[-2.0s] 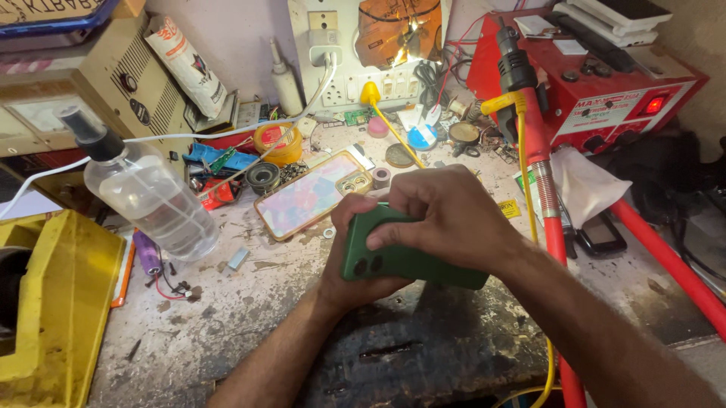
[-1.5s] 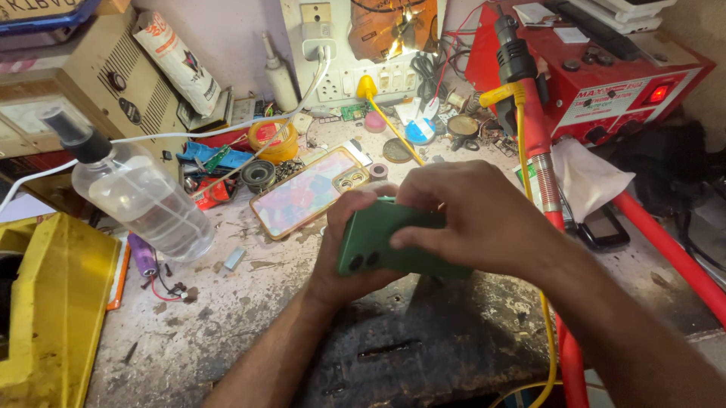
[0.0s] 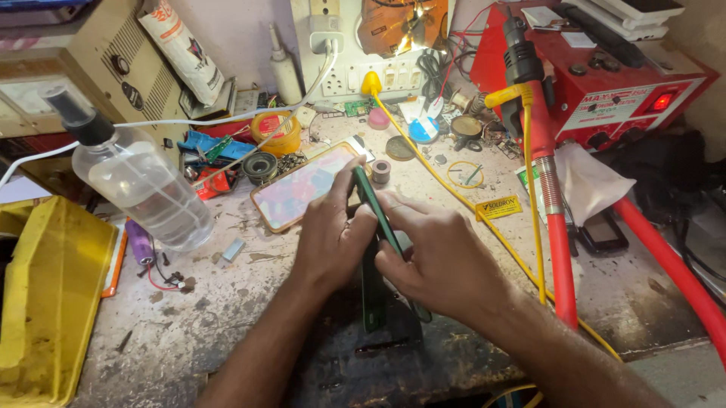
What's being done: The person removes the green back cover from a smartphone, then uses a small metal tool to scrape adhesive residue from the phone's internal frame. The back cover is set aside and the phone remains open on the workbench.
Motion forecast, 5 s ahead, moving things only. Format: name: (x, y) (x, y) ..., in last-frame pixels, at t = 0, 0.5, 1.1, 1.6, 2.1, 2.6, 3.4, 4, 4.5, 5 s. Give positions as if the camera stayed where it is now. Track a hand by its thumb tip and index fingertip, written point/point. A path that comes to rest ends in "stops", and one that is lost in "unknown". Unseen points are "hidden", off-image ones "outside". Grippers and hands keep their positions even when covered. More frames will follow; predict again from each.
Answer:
green smartphone body: (391, 245) (391, 247) (408, 256) (408, 255) (408, 258) (413, 258) (415, 263) (414, 261) (407, 260) (401, 261)
green phone back cover: (372, 265) (373, 265) (377, 267) (379, 269) (379, 267) (384, 272) (389, 276) (387, 272) (377, 271) (366, 274)
small flat metal blade: hidden hidden hidden (437, 242) (433, 242) (381, 188) hidden hidden hidden hidden
left hand: (367, 206)/(362, 157) (368, 203)/(362, 165) (380, 224)/(368, 187) (381, 216)/(368, 178) (380, 214)/(362, 172) (379, 213)/(367, 165) (387, 208)/(383, 204) (385, 209)/(373, 163) (384, 208)/(372, 170) (370, 212)/(367, 183)
right hand: (379, 248)/(375, 184) (383, 253)/(373, 189) (404, 247)/(378, 212) (438, 219)/(428, 196) (442, 253)/(446, 237) (409, 189)/(388, 177) (397, 198)/(384, 196) (401, 163)/(387, 164) (409, 270)/(405, 230) (395, 262)/(389, 242)

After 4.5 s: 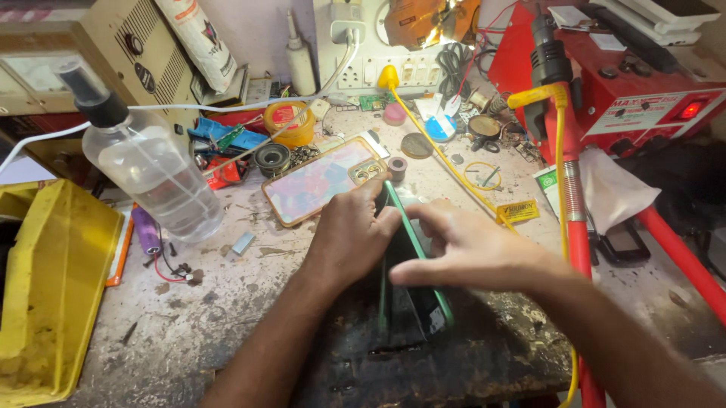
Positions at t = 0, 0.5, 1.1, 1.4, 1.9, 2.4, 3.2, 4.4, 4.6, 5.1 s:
green smartphone body: (415, 261) (410, 261) (408, 258) (407, 260) (403, 261) (403, 249) (405, 241) (401, 249) stops
green phone back cover: (385, 270) (373, 273) (377, 266) (377, 270) (374, 270) (382, 260) (389, 252) (385, 260) (387, 260) (393, 258)
left hand: (395, 206)/(383, 167) (380, 210)/(378, 180) (379, 208)/(377, 172) (382, 200)/(382, 180) (374, 195)/(380, 179) (381, 183)/(386, 165) (375, 183)/(383, 171) (368, 179)/(387, 182) (362, 178)/(386, 181) (375, 195)/(391, 200)
right hand: (417, 271)/(413, 230) (405, 262)/(398, 241) (404, 258)/(385, 231) (403, 263)/(391, 235) (396, 262)/(400, 243) (399, 262)/(389, 198) (404, 252)/(387, 183) (394, 254)/(377, 186) (402, 252)/(380, 202) (401, 257)/(380, 186)

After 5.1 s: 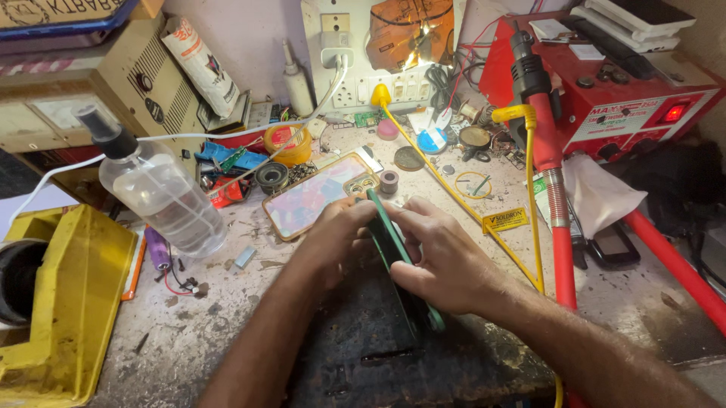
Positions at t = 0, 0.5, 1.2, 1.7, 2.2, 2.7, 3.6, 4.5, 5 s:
green smartphone body: (404, 261) (410, 257) (412, 259) (423, 255) (447, 236) (457, 221) (379, 238) (365, 252) (386, 260)
green phone back cover: (392, 267) (392, 273) (394, 276) (398, 276) (427, 246) (453, 216) (394, 221) (404, 216) (403, 233)
left hand: (374, 207)/(390, 211) (372, 198)/(392, 208) (378, 210)/(388, 204) (376, 205)/(399, 208) (360, 191)/(383, 194) (406, 241)/(366, 159) (356, 225)/(335, 151) (335, 219)/(369, 172) (376, 236)/(381, 178)
right hand: (399, 266)/(377, 198) (406, 262)/(377, 200) (407, 264)/(381, 200) (418, 258)/(380, 201) (441, 234)/(393, 190) (470, 192)/(416, 170) (433, 219)/(424, 158) (417, 233)/(413, 224) (393, 256)/(397, 228)

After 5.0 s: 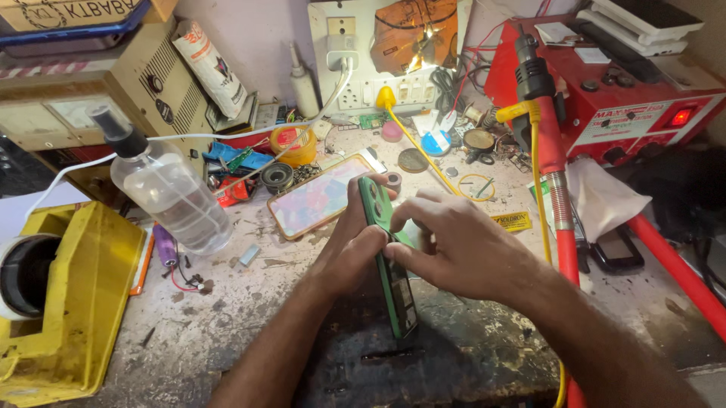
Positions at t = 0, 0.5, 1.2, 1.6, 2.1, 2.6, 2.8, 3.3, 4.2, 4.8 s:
green smartphone body: (389, 261) (391, 273) (391, 278) (395, 282) (395, 287) (397, 285) (398, 284) (398, 281) (387, 281) (373, 278)
green phone back cover: (406, 235) (400, 230) (400, 230) (407, 230) (411, 231) (455, 245) (453, 246) (427, 229) (421, 271) (413, 274)
left hand: (379, 237)/(385, 180) (373, 236)/(390, 190) (377, 234)/(397, 194) (384, 236)/(406, 200) (388, 245)/(401, 212) (393, 244)/(414, 218) (396, 243)/(415, 214) (396, 234)/(416, 211) (380, 234)/(397, 185) (377, 229)/(402, 197)
right hand: (395, 257)/(400, 229) (396, 253)/(407, 255) (403, 261)/(412, 262) (417, 258)/(430, 256) (423, 253)/(433, 265) (433, 243)/(463, 238) (432, 244)/(462, 240) (436, 240)/(458, 238) (401, 217)/(414, 228) (406, 212)/(398, 217)

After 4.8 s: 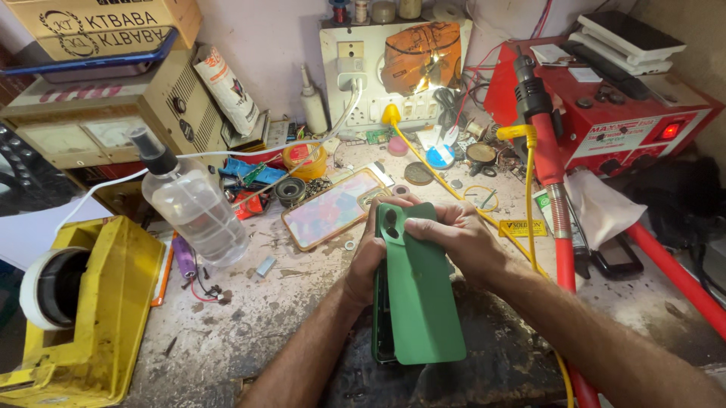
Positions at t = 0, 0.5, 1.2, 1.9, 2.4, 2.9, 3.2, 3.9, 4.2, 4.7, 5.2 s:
green smartphone body: (382, 288) (375, 288) (379, 285) (381, 284) (395, 282) (405, 281) (402, 277) (383, 275) (382, 278) (377, 268) (368, 258)
green phone back cover: (420, 283) (414, 283) (426, 275) (424, 279) (436, 270) (447, 259) (619, 150) (456, 227) (476, 243) (469, 239) (469, 239)
left hand: (385, 239)/(409, 209) (383, 236)/(409, 209) (397, 239)/(412, 212) (392, 235)/(419, 207) (400, 230)/(411, 203) (398, 234)/(409, 199) (394, 231)/(400, 199) (366, 229)/(391, 182) (363, 230)/(391, 186) (341, 210)/(360, 189) (325, 208)/(339, 180)
right hand: (412, 223)/(404, 228) (412, 223)/(398, 220) (426, 208)/(411, 210) (421, 216)/(440, 212) (430, 197)/(416, 202) (407, 191)/(411, 202) (614, 36)/(554, 61) (469, 183)/(468, 197) (470, 195)/(479, 178) (421, 242)/(416, 225) (417, 304)/(393, 289)

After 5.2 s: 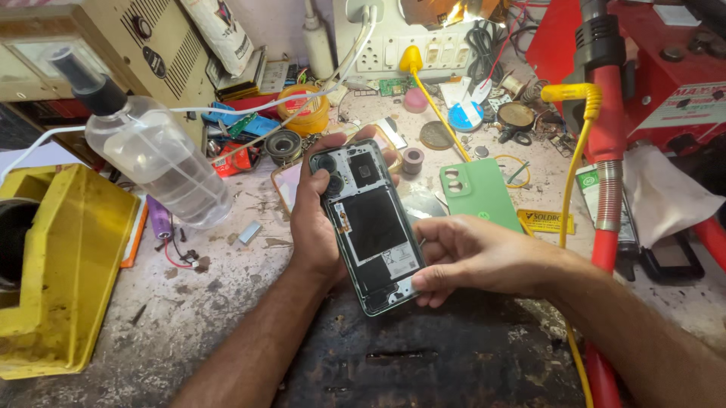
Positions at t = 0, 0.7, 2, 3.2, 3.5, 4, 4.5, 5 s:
green smartphone body: (369, 228) (375, 204) (380, 260) stops
left hand: (324, 169)/(342, 137) (326, 152)/(342, 132) (371, 276)/(352, 224) (168, 381)/(145, 390) (164, 386)/(131, 404) (183, 386)/(139, 372) (165, 383)/(136, 367) (158, 387)/(136, 373)
right hand: (419, 283)/(394, 263) (433, 249)/(400, 224) (437, 226)/(431, 218) (426, 249)/(414, 222) (427, 250)/(417, 225) (430, 251)/(413, 223) (424, 254)/(407, 221) (474, 191)/(444, 179)

